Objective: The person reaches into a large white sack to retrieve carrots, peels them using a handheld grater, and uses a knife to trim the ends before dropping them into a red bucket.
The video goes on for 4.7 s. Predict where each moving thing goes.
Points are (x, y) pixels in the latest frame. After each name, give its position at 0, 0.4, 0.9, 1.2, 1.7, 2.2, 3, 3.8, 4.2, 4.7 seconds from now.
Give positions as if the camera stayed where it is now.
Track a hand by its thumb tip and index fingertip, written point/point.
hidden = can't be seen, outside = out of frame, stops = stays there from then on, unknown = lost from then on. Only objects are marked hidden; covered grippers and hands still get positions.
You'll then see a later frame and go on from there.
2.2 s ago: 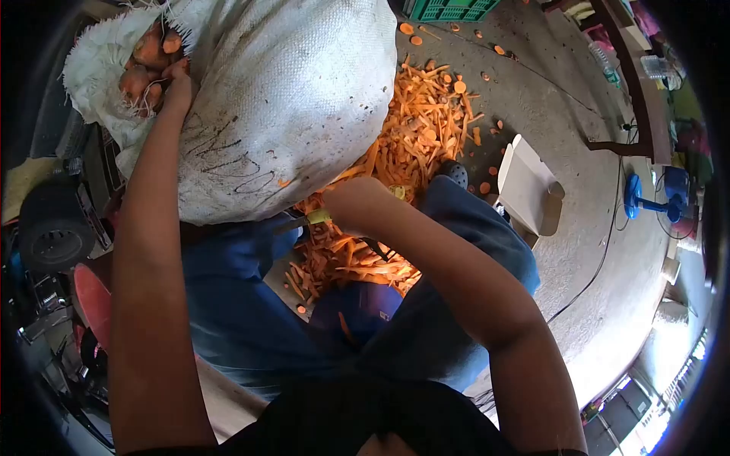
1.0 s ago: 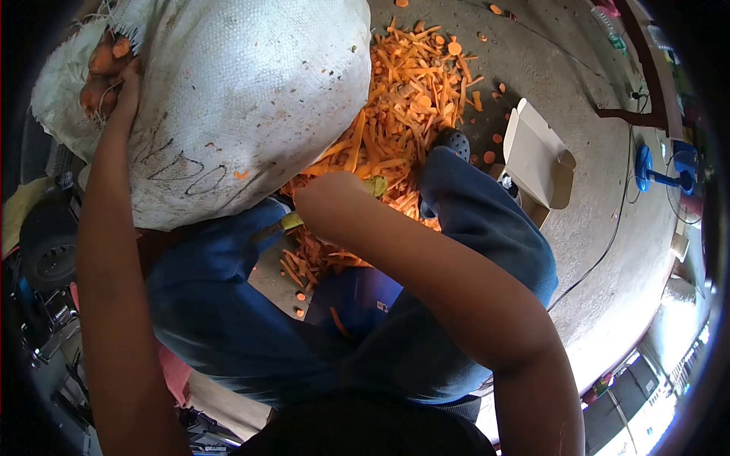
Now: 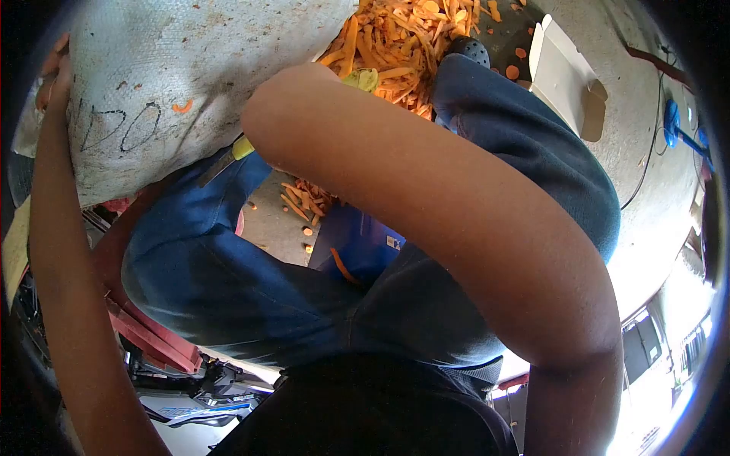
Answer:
thick orange carrot: hidden hidden hidden hidden hidden (246, 187) (285, 141) (259, 156) (273, 178) (246, 133)
green handheld grater-peeler: (362, 81) (366, 75) (385, 74) (386, 76) (355, 69) (320, 64) (227, 84) (184, 110) outside (184, 71)
small knife with yellow-green handle: (234, 154) (237, 145) (251, 136) (251, 138) (244, 134) outside outside outside hidden hidden
right hand: (295, 149)/(284, 141) (296, 141)/(286, 135) (308, 127)/(304, 123) (310, 126)/(307, 125) (297, 125)/(294, 121) (274, 24)/(290, 7) outside (150, 27)/(182, 4) unknown

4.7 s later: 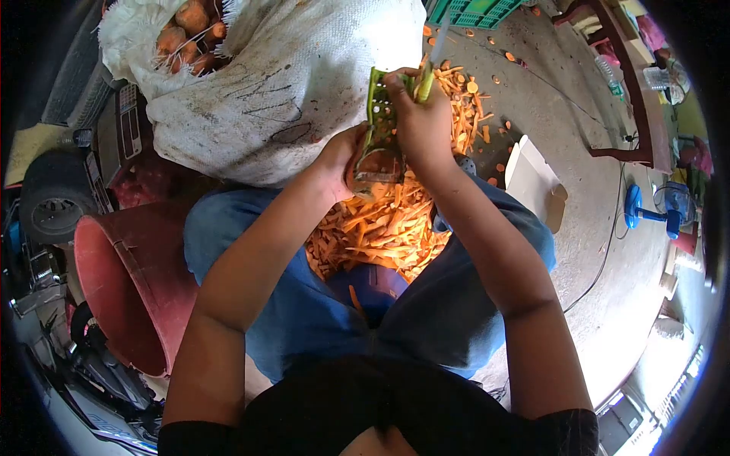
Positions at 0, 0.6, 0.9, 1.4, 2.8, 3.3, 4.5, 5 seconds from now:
thick orange carrot: (374, 166) (393, 188) (368, 170) (374, 153) (381, 154) (396, 180) (367, 162) (376, 148)
green handheld grater-peeler: (381, 125) (464, 84) (369, 127) (438, 86) (453, 79) (460, 76) (375, 117) (467, 76)
small knife with yellow-green handle: (430, 71) (512, 65) (409, 79) (496, 57) (518, 54) (509, 58) (429, 68) (528, 54)
left hand: (375, 124)/(397, 133) (400, 147)/(418, 167) (362, 114)/(386, 122) (376, 113)/(394, 124) (381, 123)/(401, 136) (391, 145)/(411, 166) (364, 109)/(390, 115) (369, 114)/(399, 132)
right hand: (391, 78)/(393, 81) (485, 65)/(484, 78) (384, 85)/(384, 87) (461, 55)/(453, 62) (485, 50)/(476, 53) (488, 52)/(484, 64) (392, 72)/(394, 75) (494, 47)/(491, 53)

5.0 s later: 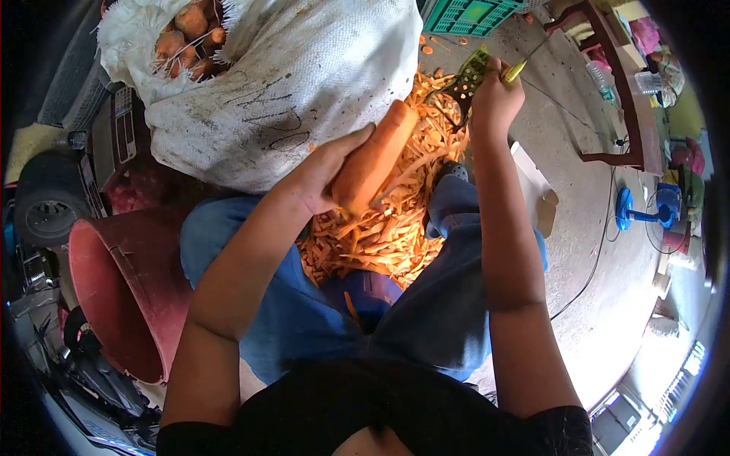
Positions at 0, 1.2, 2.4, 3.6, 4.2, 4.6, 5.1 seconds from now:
thick orange carrot: (374, 157) (371, 152) (361, 158) (371, 159) (361, 176) (387, 187) (353, 152)
green handheld grater-peeler: (462, 87) (454, 84) (419, 100) (432, 91) (364, 137) (457, 86) (383, 109)
small knife with yellow-green handle: (521, 65) (516, 59) (470, 60) (480, 67) (405, 94) (511, 68) (439, 66)
left hand: (369, 124)/(396, 142) (390, 157)/(385, 142) (364, 117)/(381, 131) (373, 123)/(393, 139) (355, 122)/(377, 126) (385, 149)/(406, 169) (344, 115)/(369, 121)
right hand: (489, 59)/(486, 64) (483, 56)/(476, 59) (439, 59)/(432, 61) (443, 67)/(434, 76) (380, 97)/(382, 101) (480, 61)/(480, 70) (404, 71)/(397, 76)

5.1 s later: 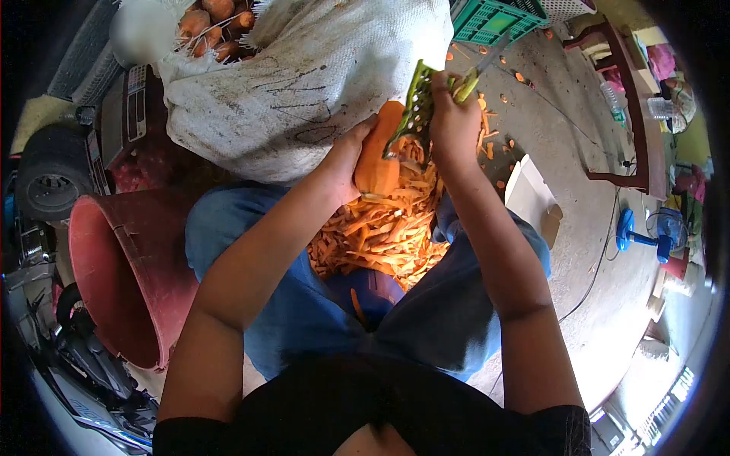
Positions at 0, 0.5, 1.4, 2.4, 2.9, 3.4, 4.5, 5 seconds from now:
thick orange carrot: (380, 150) (379, 143) (393, 132) (391, 126) (372, 137) (382, 134) (374, 176) (376, 181)
green handheld grater-peeler: (415, 112) (433, 134) (428, 175) (429, 172) (418, 173) (421, 182) (426, 197) (424, 170)
small knife with yellow-green handle: (473, 78) (439, 86) (421, 137) (443, 94) (409, 134) (408, 142) (413, 145) (417, 129)
left hand: (376, 113)/(398, 122) (402, 136)/(394, 128) (399, 152)/(381, 132) (387, 137)/(362, 96) (377, 165)/(370, 127) (387, 164)/(379, 126) (388, 207)/(398, 172) (382, 216)/(393, 167)
right hand: (440, 78)/(431, 82) (434, 94)/(435, 94) (426, 151)/(432, 145) (419, 116)/(403, 114) (417, 150)/(417, 137) (419, 161)/(420, 145) (412, 155)/(414, 149) (418, 144)/(427, 145)

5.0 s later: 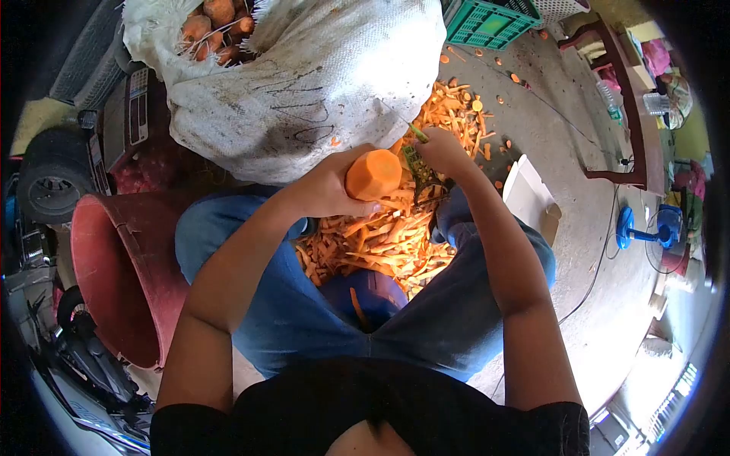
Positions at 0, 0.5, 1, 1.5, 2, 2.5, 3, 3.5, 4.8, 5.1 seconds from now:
thick orange carrot: (372, 177) (244, 126) (116, 191) hidden hidden hidden hidden hidden hidden hidden
tapered orange carrot: hidden hidden hidden hidden hidden hidden hidden hidden (206, 171) (300, 209)
green handheld grater-peeler: (420, 169) (428, 174) (432, 181) (431, 190) (450, 200) (461, 216) (435, 234) (415, 240) (375, 254) (392, 213)
small knife with yellow-green handle: (413, 129) (414, 130) (411, 138) (409, 157) (420, 170) (425, 179) (376, 204) (342, 241) (325, 230) (369, 165)
left hand: (378, 210)/(389, 163) (266, 142)/(252, 111) (117, 173)/(109, 172) (124, 260)/(112, 261) (189, 61)/(193, 44) (247, 43)/(243, 38) (232, 47)/(229, 39) (234, 51)/(233, 43) (151, 120)/(180, 98) (276, 190)/(289, 185)
right hand: (414, 144)/(422, 144) (421, 144)/(425, 145) (425, 148)/(431, 146) (425, 171)/(428, 162) (440, 180)/(443, 172) (453, 187)/(451, 180) (410, 201)/(411, 198) (379, 233)/(373, 226) (359, 236)/(358, 228) (377, 185)/(382, 175)

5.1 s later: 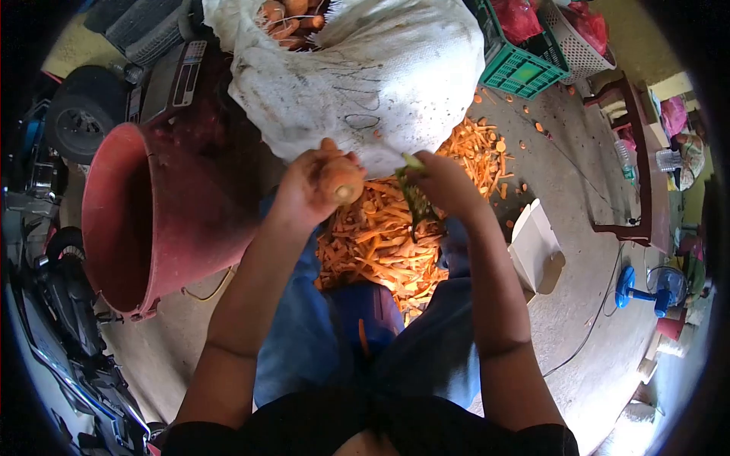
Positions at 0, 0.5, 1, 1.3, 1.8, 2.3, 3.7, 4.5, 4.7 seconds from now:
tapered orange carrot: (339, 174) (376, 179) (378, 190) (375, 192) (375, 209) (379, 210) (356, 200) stops
green handheld grater-peeler: (417, 203) (430, 141) (425, 149) (421, 152) (380, 174) (437, 146) (418, 146) (434, 145) (366, 175)
small knife with yellow-green handle: (405, 156) (478, 111) (479, 120) (475, 123) (418, 139) (482, 124) (470, 126) (484, 125) (410, 137)
left hand: (323, 151)/(335, 150) (361, 159)/(380, 158) (368, 166)/(384, 166) (364, 166)/(380, 163) (364, 169)/(384, 171) (372, 183)/(397, 193) (353, 171)/(374, 182) (359, 169)/(376, 177) (352, 167)/(373, 172)
right hand: (409, 174)/(414, 168) (447, 114)/(438, 124) (446, 121)/(437, 121) (443, 124)/(434, 123) (395, 141)/(396, 153) (461, 119)/(457, 137) (439, 123)/(429, 131) (455, 123)/(445, 136) (381, 140)/(381, 148)

